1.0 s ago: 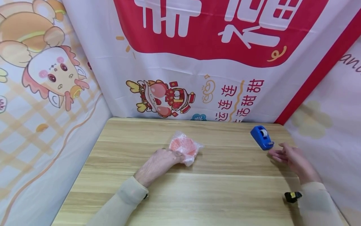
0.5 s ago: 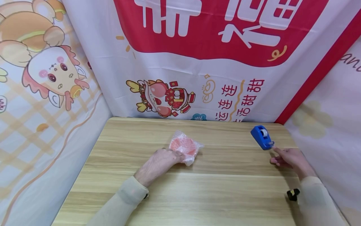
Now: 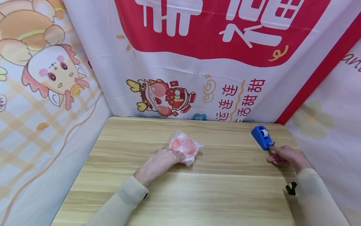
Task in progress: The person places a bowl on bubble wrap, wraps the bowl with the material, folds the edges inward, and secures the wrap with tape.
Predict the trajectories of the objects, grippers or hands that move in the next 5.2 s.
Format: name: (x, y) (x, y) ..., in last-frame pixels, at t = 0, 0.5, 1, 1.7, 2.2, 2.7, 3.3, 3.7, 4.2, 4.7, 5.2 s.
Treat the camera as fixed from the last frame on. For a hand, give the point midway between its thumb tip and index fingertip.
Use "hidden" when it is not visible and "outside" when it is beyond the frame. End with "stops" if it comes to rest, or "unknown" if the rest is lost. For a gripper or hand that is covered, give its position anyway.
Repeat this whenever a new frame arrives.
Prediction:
strip of clear tape: hidden hidden hidden (238, 145) (224, 139) (209, 139) (201, 142) (193, 144) (187, 146) (187, 147) hidden
right hand: (268, 150) (265, 153) (255, 149) (237, 147) (221, 143) (210, 143) (200, 144) (193, 147) (188, 150) stops

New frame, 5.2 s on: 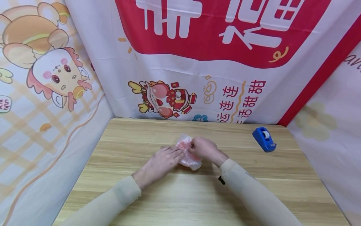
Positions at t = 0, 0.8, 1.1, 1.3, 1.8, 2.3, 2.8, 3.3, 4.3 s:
left hand: (177, 156) (178, 157) (178, 158) (179, 158) (181, 159) (179, 161) (182, 159) (186, 160) (191, 161)
right hand: (188, 152) (191, 152) (193, 151) (193, 152) (193, 151) (194, 145) (196, 148) stops

